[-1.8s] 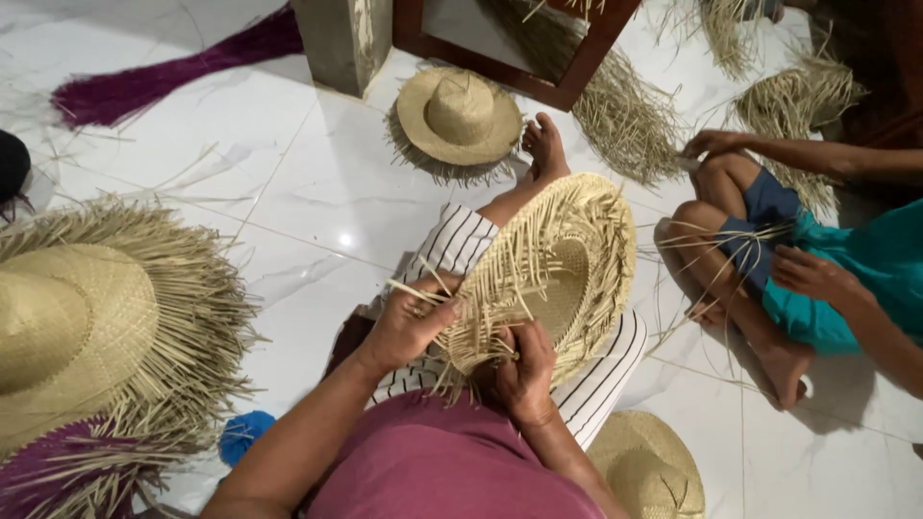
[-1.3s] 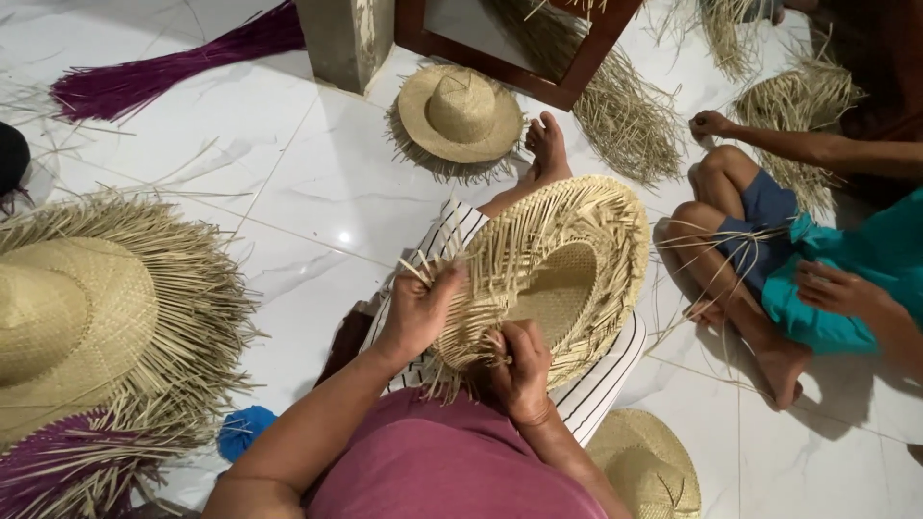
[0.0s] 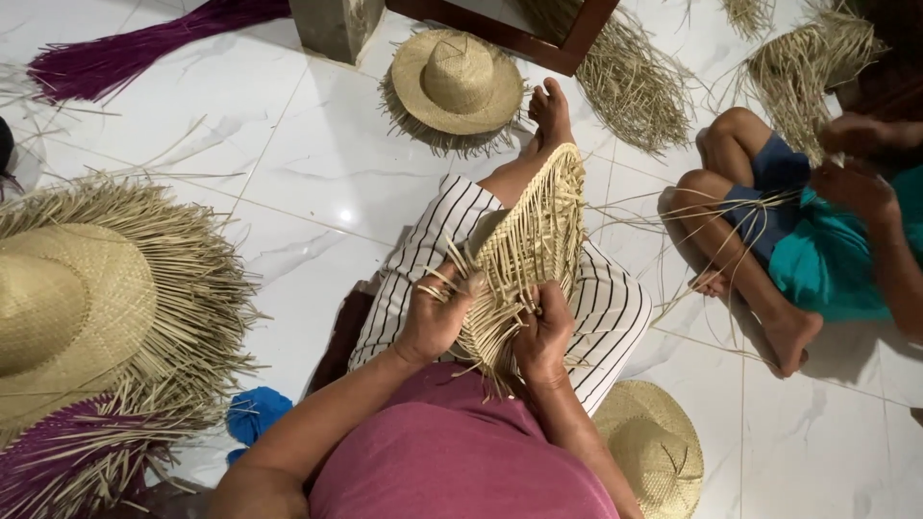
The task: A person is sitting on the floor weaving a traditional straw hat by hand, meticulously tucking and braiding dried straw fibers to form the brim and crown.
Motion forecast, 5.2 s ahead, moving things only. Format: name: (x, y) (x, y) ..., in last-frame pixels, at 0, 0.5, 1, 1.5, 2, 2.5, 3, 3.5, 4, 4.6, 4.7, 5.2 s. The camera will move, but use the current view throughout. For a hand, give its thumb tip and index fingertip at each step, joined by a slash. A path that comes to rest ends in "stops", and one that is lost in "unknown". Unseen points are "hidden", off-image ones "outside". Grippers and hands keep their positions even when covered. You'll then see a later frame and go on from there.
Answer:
partly woven straw hat: (525, 262) (524, 262) (530, 264) (528, 260) (529, 268) (534, 263) (529, 262) (514, 264) (541, 258) stops
left hand: (478, 279)/(483, 290) (475, 291)/(477, 304) (492, 278)/(481, 290) (476, 241)/(469, 292) (482, 259)/(476, 282) (483, 294)/(482, 292) (464, 264)/(458, 299) (490, 304)/(488, 319) (470, 281)/(477, 306) (484, 294)/(490, 290) (482, 290)/(485, 290) (475, 272)/(472, 306)
right hand: (530, 288)/(523, 303) (531, 290)/(521, 298) (527, 292)/(520, 298) (520, 294)/(512, 303) (516, 301)/(510, 308) (526, 302)/(518, 304) (512, 305)/(507, 309) (526, 289)/(522, 277) (530, 292)/(524, 304) (528, 285)/(526, 300) (526, 288)/(524, 301) (526, 300)/(523, 300)

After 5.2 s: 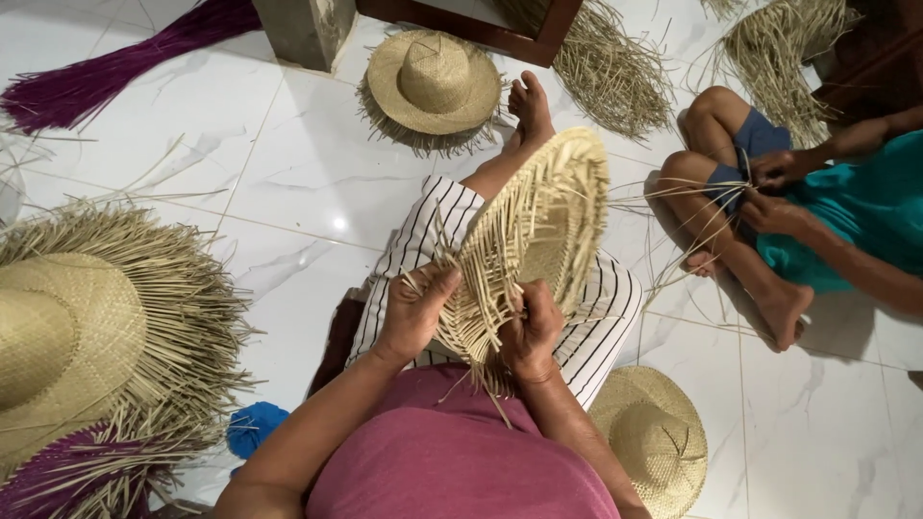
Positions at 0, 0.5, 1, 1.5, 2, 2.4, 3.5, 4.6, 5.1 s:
partly woven straw hat: (525, 245) (515, 245) (521, 240) (525, 247) (524, 250) (503, 252) (525, 246) stops
left hand: (456, 269)/(457, 303) (441, 263)/(461, 301) (496, 346)/(469, 260) (469, 280)/(466, 274) (452, 253)/(457, 293) (486, 293)/(484, 304) (469, 280)/(474, 302) (454, 268)/(458, 307) (474, 288)/(470, 290)
right hand: (512, 293)/(510, 292) (506, 296)/(507, 292) (520, 279)/(518, 276) (513, 279)/(511, 287) (512, 288)/(508, 294) (524, 264)/(529, 249) (530, 273)/(519, 294) (513, 279)/(509, 292) (516, 278)/(509, 290)

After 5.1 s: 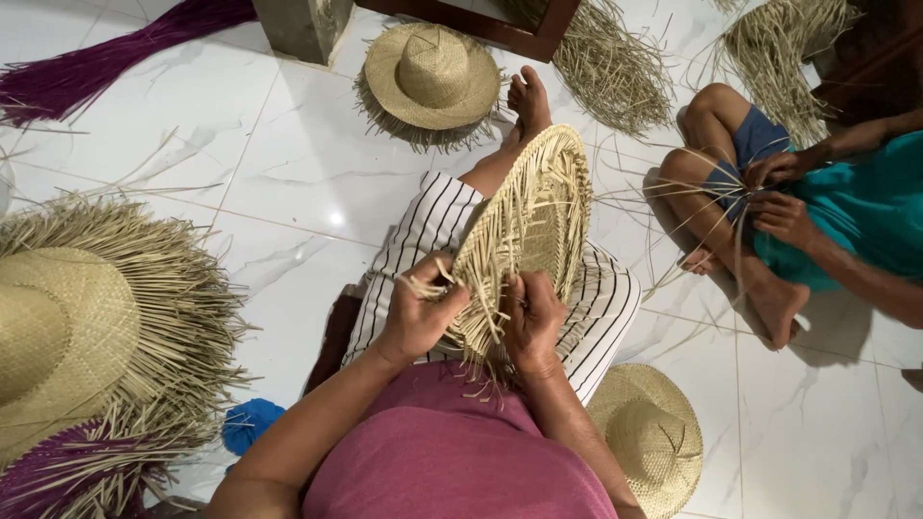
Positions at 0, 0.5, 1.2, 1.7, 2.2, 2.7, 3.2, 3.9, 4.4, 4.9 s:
left hand: (474, 285)/(470, 286) (461, 254)/(456, 281) (491, 303)/(495, 295) (477, 281)/(467, 311) (483, 296)/(485, 298) (470, 266)/(458, 302) (492, 291)/(494, 299) (488, 286)/(482, 288) (474, 272)/(474, 312) (485, 285)/(479, 281)
right hand: (516, 275)/(508, 287) (510, 280)/(505, 291) (538, 271)/(523, 255) (533, 271)/(522, 295) (531, 274)/(516, 275) (524, 278)/(514, 292) (544, 284)/(531, 281) (544, 265)/(517, 286) (536, 276)/(515, 267) (527, 271)/(515, 278)

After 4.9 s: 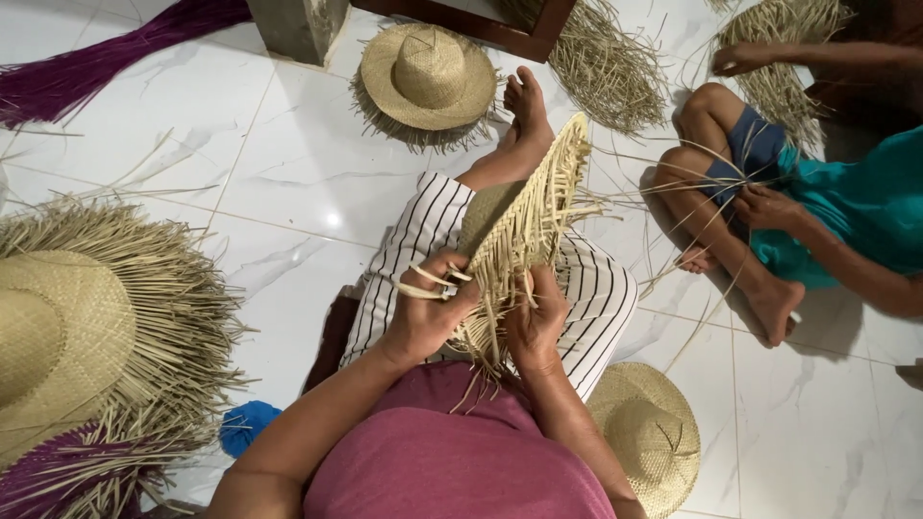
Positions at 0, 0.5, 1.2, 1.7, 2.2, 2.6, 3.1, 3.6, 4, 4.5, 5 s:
left hand: (481, 283)/(475, 279) (476, 277)/(487, 294) (462, 263)/(457, 306) (485, 305)/(485, 275) (479, 273)/(477, 266) (467, 249)/(461, 296) (484, 268)/(476, 272) (488, 271)/(495, 286) (489, 305)/(487, 304) (471, 264)/(467, 304) (491, 303)/(485, 272)
right hand: (522, 269)/(511, 276) (522, 272)/(512, 275) (524, 280)/(503, 286) (512, 285)/(512, 290) (520, 270)/(509, 290) (510, 287)/(502, 276) (513, 272)/(505, 288) (526, 284)/(523, 268) (524, 273)/(523, 249) (522, 270)/(512, 264) (542, 252)/(517, 266)

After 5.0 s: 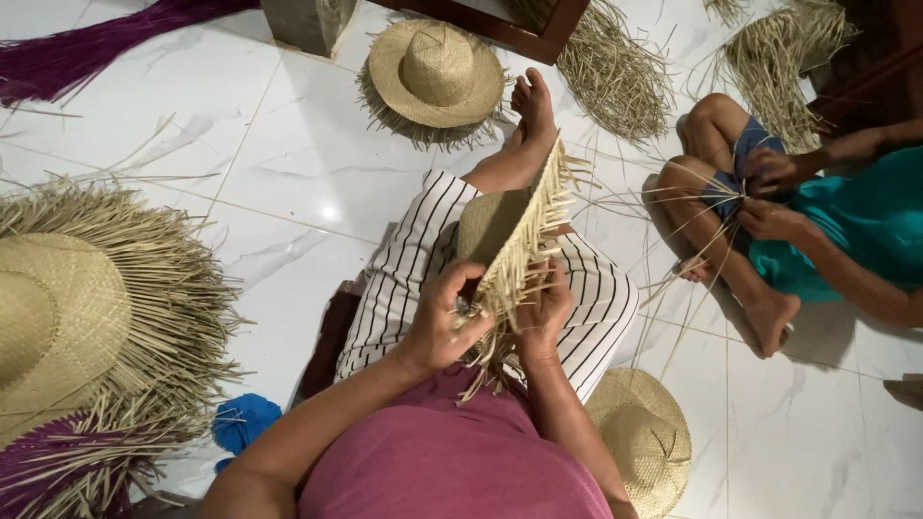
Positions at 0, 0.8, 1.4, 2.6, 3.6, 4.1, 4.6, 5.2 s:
left hand: (495, 305)/(492, 274) (486, 277)/(476, 311) (495, 267)/(491, 276) (468, 288)/(470, 282) (483, 289)/(472, 278) (497, 269)/(494, 286) (495, 294)/(487, 299) (487, 270)/(469, 308)
right hand: (549, 256)/(523, 269) (540, 265)/(522, 268) (529, 276)/(523, 258) (538, 265)/(529, 247) (533, 276)/(537, 242) (526, 288)/(509, 274) (554, 256)/(537, 250) (515, 272)/(518, 254)

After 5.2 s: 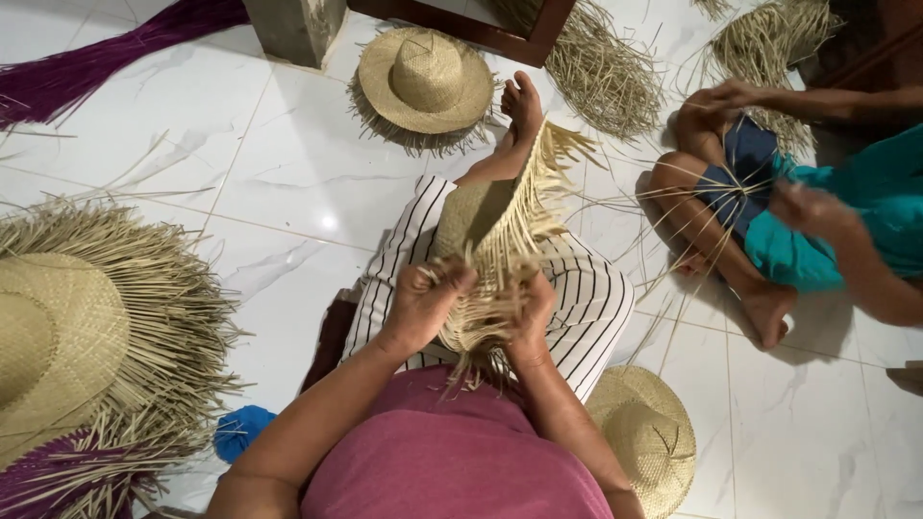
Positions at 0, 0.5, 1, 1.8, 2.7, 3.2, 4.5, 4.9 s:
left hand: (476, 267)/(461, 306) (460, 277)/(466, 273) (451, 274)/(453, 299) (449, 289)/(449, 299) (453, 293)/(453, 302) (450, 277)/(447, 319) (452, 304)/(442, 321) (434, 271)/(441, 304)
right hand: (509, 270)/(511, 251) (502, 282)/(516, 246) (494, 301)/(511, 270) (485, 301)/(483, 293) (485, 289)/(476, 275) (493, 306)/(478, 285) (484, 300)/(485, 262) (476, 285)/(478, 264)

